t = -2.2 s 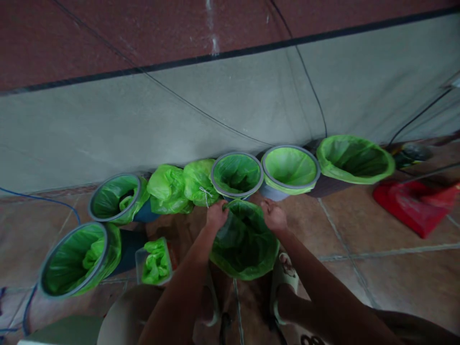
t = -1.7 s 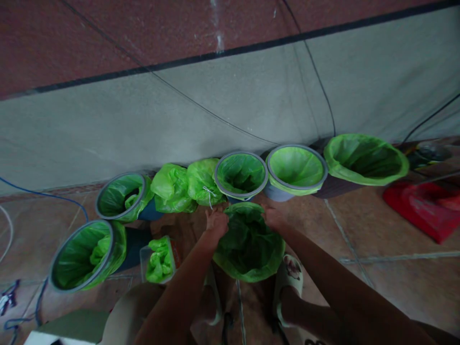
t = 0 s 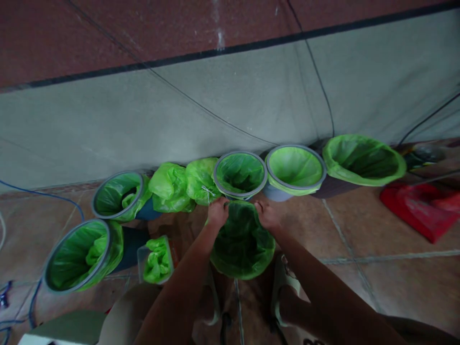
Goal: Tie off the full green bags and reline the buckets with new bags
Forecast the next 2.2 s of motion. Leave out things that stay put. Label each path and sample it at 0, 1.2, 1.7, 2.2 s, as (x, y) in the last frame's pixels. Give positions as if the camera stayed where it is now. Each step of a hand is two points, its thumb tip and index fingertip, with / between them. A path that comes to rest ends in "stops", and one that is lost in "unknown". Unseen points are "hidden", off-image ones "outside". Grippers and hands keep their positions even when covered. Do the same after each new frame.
left hand: (226, 206)/(229, 202) (211, 228)/(209, 223) (208, 204)/(210, 208) (219, 214)/(217, 209)
right hand: (257, 204)/(255, 204) (250, 208)/(247, 211) (251, 200)/(248, 201) (251, 209)/(250, 205)

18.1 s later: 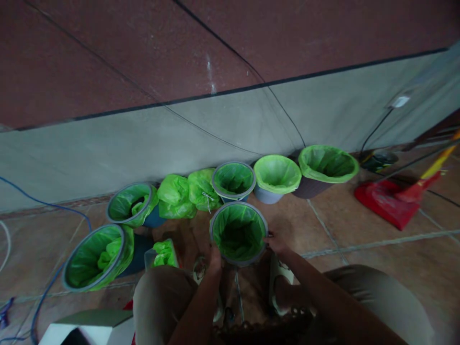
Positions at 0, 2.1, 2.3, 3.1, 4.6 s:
green plastic bin liner: (239, 233) (237, 238) (239, 238) (239, 237) (230, 252)
grey bucket rim ring: (239, 233) (237, 238) (239, 238) (239, 238) (230, 252)
dark round bucket: (239, 238) (238, 243) (240, 243) (239, 244) (232, 258)
left hand: (215, 239)/(219, 241) (217, 255)/(217, 260) unknown
right hand: (261, 239)/(259, 235) (262, 226)/(261, 226) (260, 227)/(258, 228) (262, 223)/(260, 223) (253, 255)/(252, 252)

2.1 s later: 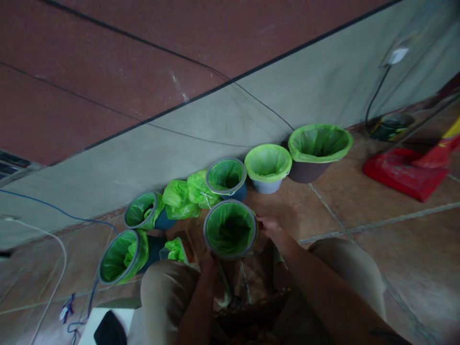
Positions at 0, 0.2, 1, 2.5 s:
green plastic bin liner: (230, 229) (232, 229) (231, 229) (225, 243)
grey bucket rim ring: (230, 229) (232, 229) (231, 230) (225, 243)
dark round bucket: (231, 234) (233, 234) (232, 234) (226, 247)
right hand: (253, 216)/(253, 216) (251, 217)/(249, 218) (252, 213)/(251, 213) (244, 243)/(245, 241)

